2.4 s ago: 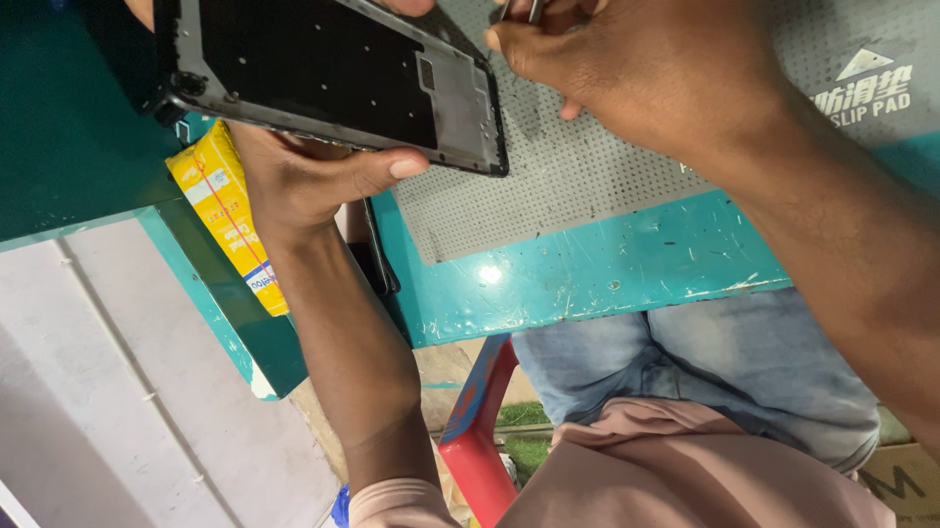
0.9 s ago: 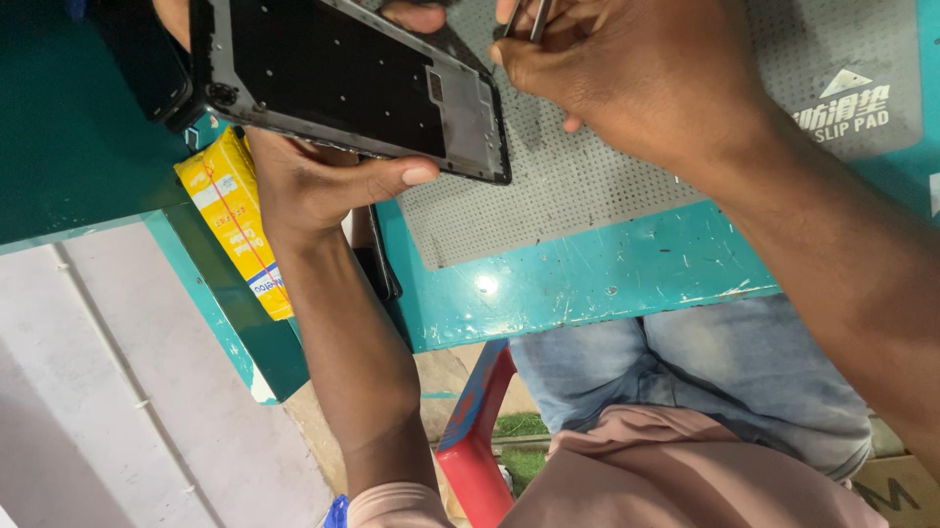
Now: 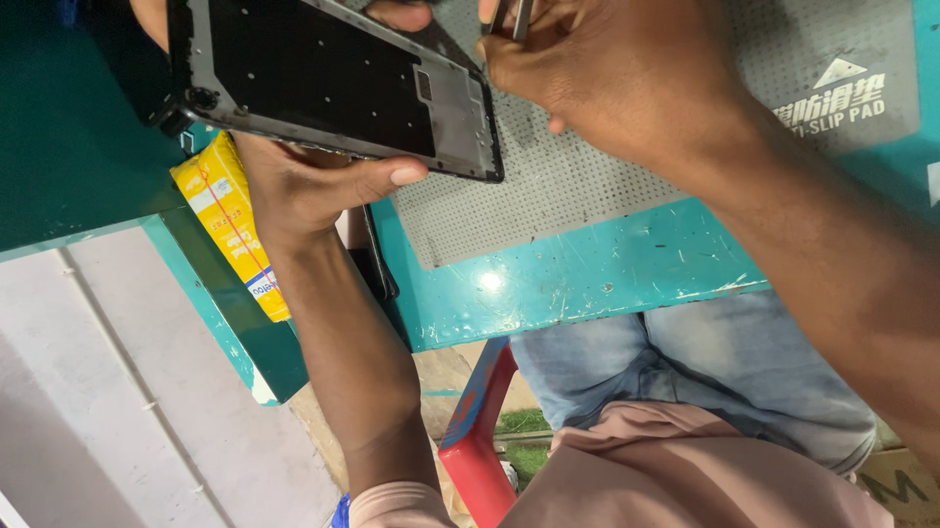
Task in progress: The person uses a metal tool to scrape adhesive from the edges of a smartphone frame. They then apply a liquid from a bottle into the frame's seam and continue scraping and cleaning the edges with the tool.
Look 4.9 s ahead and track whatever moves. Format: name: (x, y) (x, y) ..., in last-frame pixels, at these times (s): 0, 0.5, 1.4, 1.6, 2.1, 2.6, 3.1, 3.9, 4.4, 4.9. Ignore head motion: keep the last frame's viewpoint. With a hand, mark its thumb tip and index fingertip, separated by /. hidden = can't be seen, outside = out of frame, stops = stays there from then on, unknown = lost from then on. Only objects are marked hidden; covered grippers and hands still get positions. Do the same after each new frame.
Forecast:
left hand: (429, 178)/(360, 39) (428, 178)/(356, 45) (424, 176)/(361, 53) (426, 175)/(361, 50) (423, 176)/(364, 64) (421, 175)/(360, 58) (426, 175)/(366, 59) (422, 176)/(369, 71) (423, 174)/(362, 61) (423, 172)/(362, 63)
right hand: (487, 46)/(514, 74) (489, 47)/(502, 53) (499, 48)/(507, 44) (492, 48)/(502, 42) (491, 44)/(501, 28) (493, 52)/(499, 30) (493, 55)/(502, 31) (485, 41)/(493, 27) stops

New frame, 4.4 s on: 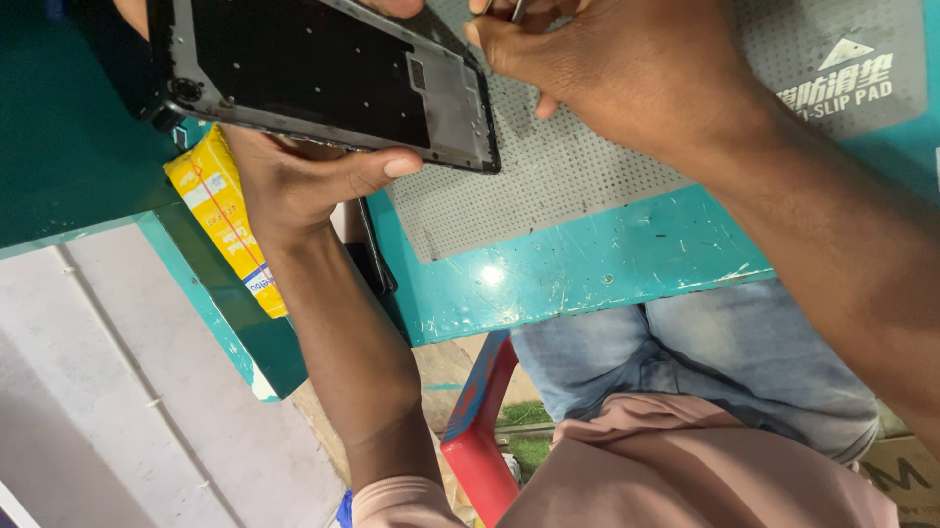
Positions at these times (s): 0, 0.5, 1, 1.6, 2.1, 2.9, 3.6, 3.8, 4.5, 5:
black and grey smartphone frame: (331, 67) (330, 65) (329, 67) (333, 66) (324, 72) (124, 179) (201, 171) (214, 163) (228, 159) (253, 145)
metal tweezers: (504, 10) (505, 11) (510, 16) (511, 17) (482, 22) (404, 60) stops
green and black toothbrush: hidden hidden hidden hidden hidden outside (677, 221) (527, 208) (526, 161) (537, 116)
left hand: (417, 166)/(353, 49) (418, 164)/(353, 51) (416, 165)/(350, 53) (420, 165)/(350, 51) (415, 171)/(349, 58) (154, 271)/(133, 47) (143, 218)/(212, 52) (149, 199)/(239, 44) (163, 183)/(248, 47) (178, 166)/(288, 32)
right hand: (475, 27)/(484, 12) (476, 29)/(482, 16) (481, 40)/(488, 26) (487, 38)/(492, 19) (493, 31)/(506, 52) outside (607, 247)/(576, 247) (435, 226)/(406, 225) (465, 185)/(432, 188) (466, 142)/(421, 167)

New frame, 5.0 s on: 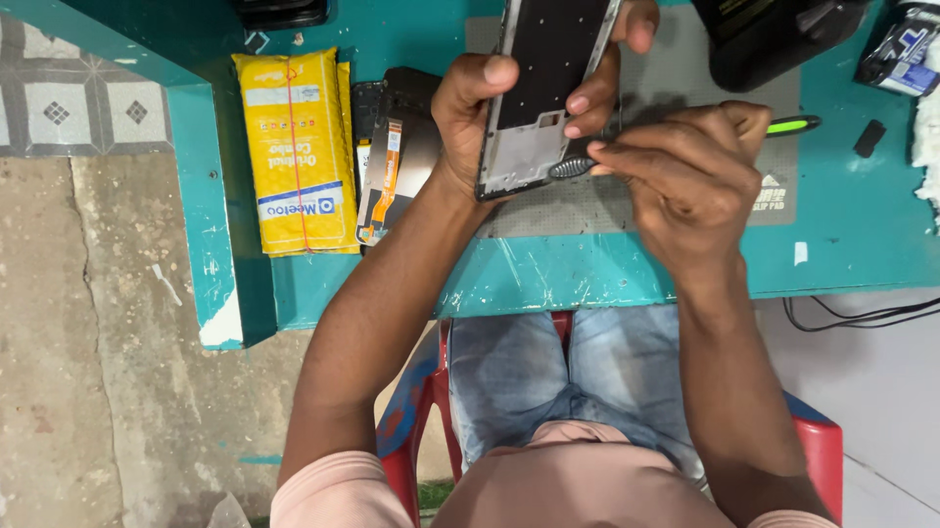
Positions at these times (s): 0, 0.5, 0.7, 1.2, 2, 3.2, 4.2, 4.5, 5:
black and grey smartphone frame: (543, 81) (539, 73) (519, 70) (531, 73) (531, 116) (563, 126) (521, 105) (557, 134) (609, 102)
green and black toothbrush: (687, 147) (690, 150) (664, 199) (727, 166) (781, 144) hidden (852, 209) stops
dark glue cleaner bottle: (781, 41) (781, 41) (781, 41) (781, 41) (781, 41) (781, 41) (832, 76) (805, 146) (769, 140)
left hand: (495, 62)/(619, 38) (484, 41)/(586, 17) (458, 38)/(579, 15) (471, 39)/outside (439, 104)/(609, 86) (463, 187)/(630, 120) (553, 233)/(611, 43) (583, 241)/(549, 38) (628, 200)/(612, 32)
right hand: (612, 152)/(587, 153) (625, 162)/(596, 157) (615, 208)/(596, 203) (684, 178)/(693, 153) (792, 175)/(774, 158) unknown

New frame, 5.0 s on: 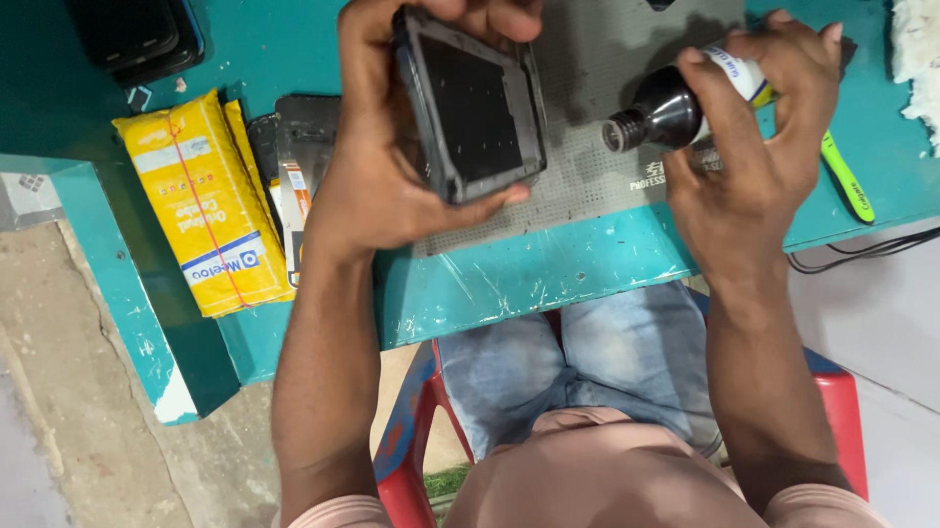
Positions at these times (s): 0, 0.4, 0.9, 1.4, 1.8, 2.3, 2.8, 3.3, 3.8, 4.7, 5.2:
black and grey smartphone frame: (473, 109) (452, 124) (446, 130) (446, 134) (448, 136) (451, 137) (453, 138) (457, 137) (460, 138) (463, 145) (464, 151)
dark glue cleaner bottle: (698, 94) (665, 105) (655, 108) (650, 114) (648, 116) (646, 119) (647, 120) (642, 119) (640, 119) (646, 117) (647, 116)
left hand: (536, 205)/(438, 34) (503, 210)/(422, 59) (503, 223)/(429, 68) (504, 222)/(423, 65) (506, 221)/(429, 75) (500, 219)/(410, 18) (499, 227)/(408, 42) (506, 218)/(414, 21) (504, 217)/(424, 34) (506, 228)/(441, 70) (506, 232)/(448, 87)
right hand: (688, 146)/(687, 71) (682, 157)/(636, 95) (673, 160)/(630, 104) (669, 159)/(624, 108) (664, 156)/(619, 107) (660, 147)/(617, 109) (660, 152)/(619, 111) (656, 152)/(619, 117) (653, 153)/(618, 116) (667, 154)/(629, 113) (669, 161)/(628, 109)

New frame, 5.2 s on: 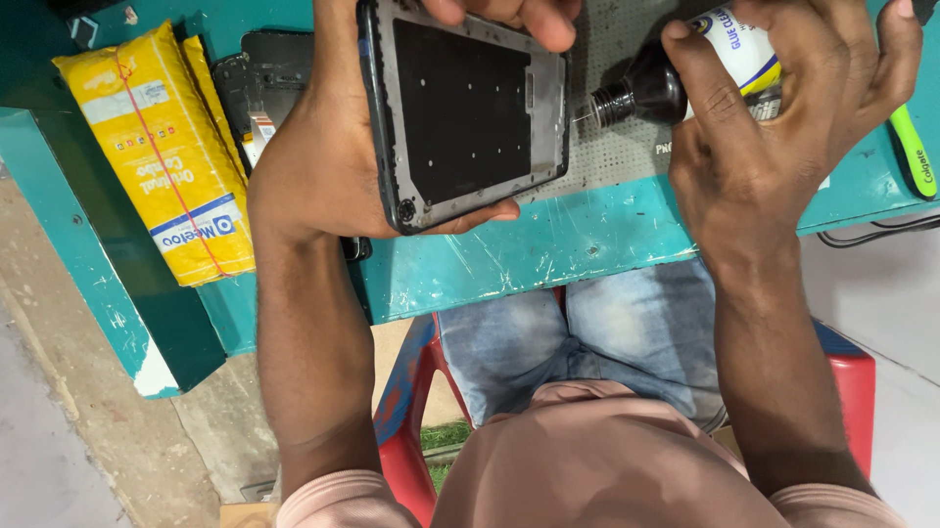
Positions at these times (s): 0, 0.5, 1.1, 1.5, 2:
black and grey smartphone frame: (467, 111) (474, 119) (475, 126) (476, 129) (480, 144)
left hand: (517, 212)/(444, 24) (519, 227)/(444, 38) (519, 231)/(450, 37) (518, 231)/(453, 41) (537, 247)/(473, 52)

